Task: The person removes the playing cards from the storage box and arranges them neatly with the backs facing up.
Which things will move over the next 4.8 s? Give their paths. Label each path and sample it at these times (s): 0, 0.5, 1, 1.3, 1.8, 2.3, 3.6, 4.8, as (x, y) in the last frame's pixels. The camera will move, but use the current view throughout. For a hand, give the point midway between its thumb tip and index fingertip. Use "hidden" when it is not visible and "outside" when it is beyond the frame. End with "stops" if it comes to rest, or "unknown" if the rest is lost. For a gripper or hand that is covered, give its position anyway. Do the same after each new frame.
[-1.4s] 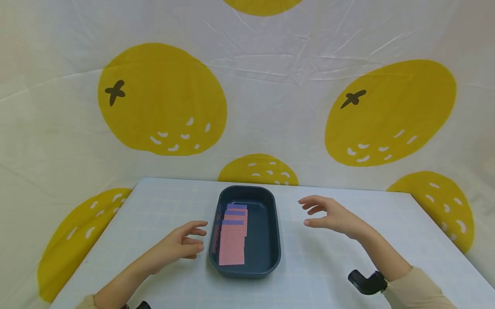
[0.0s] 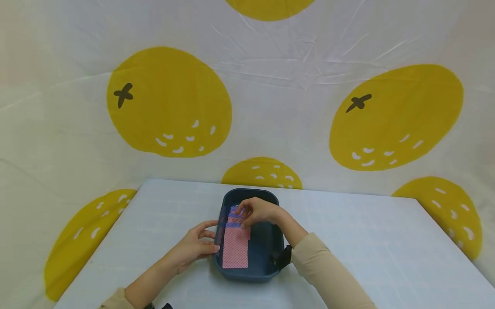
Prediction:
red-backed playing card: (235, 251) (235, 251) (236, 247) (235, 239) (237, 235) (241, 225) (269, 211) (296, 212)
right hand: (238, 223) (234, 242) (234, 242) (234, 233) (238, 224) (241, 211) (273, 197) (301, 199)

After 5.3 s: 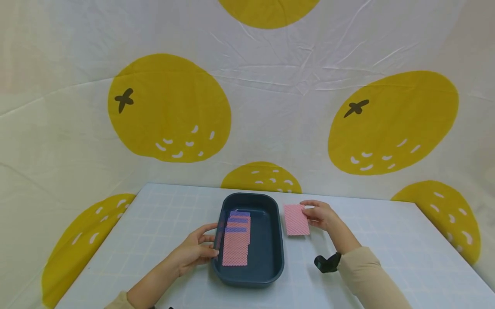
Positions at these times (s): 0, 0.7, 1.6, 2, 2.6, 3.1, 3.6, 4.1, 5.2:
right hand: (302, 208) (300, 214) (300, 217) (301, 215) (304, 214) (293, 202) (267, 203) (247, 213) (236, 241)

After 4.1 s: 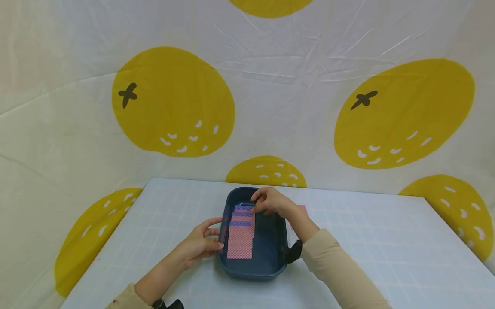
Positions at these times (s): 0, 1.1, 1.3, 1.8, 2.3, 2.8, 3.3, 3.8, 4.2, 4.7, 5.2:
red-backed playing card: (240, 242) (239, 242) (239, 234) (239, 225) (238, 225) (241, 219) (249, 214) (257, 210) (268, 208) (289, 203) (316, 208)
right hand: (252, 208) (240, 236) (240, 228) (244, 218) (242, 217) (244, 210) (252, 204) (259, 200) (270, 198) (291, 192) (318, 198)

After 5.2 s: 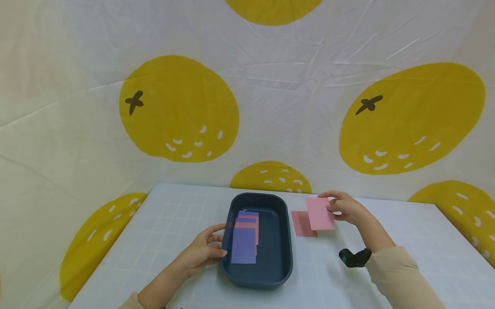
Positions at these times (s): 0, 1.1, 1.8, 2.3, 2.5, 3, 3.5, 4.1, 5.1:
red-backed playing card: (321, 214) (329, 223) stops
right hand: (323, 204) (334, 217) (330, 219) (328, 211) (318, 206) (291, 200) (265, 209) (248, 227) (242, 233)

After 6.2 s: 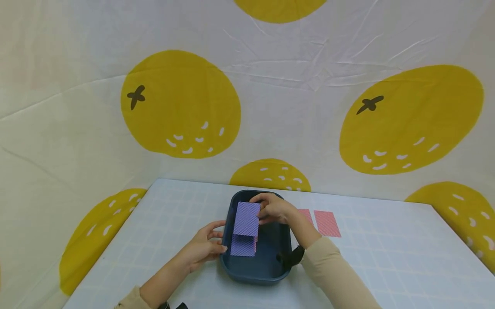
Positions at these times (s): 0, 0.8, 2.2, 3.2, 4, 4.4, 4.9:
blue-backed playing card: (247, 219) (272, 213) (325, 213) (355, 224) stops
right hand: (253, 212) (276, 204) (331, 205) (358, 217) (356, 218) (356, 217) (345, 211)

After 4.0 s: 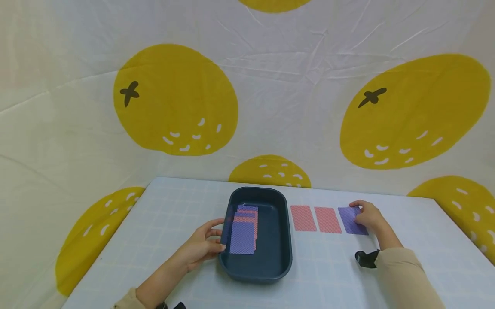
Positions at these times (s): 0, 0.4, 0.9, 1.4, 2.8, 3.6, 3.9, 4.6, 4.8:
blue-backed playing card: (242, 238) (242, 238) (242, 238) (242, 238) (242, 238) (241, 238) (241, 236) (242, 222) (245, 222)
right hand: (358, 215) (358, 214) (346, 207) (309, 195) (245, 229) (243, 231) (243, 225) (248, 213) (250, 212)

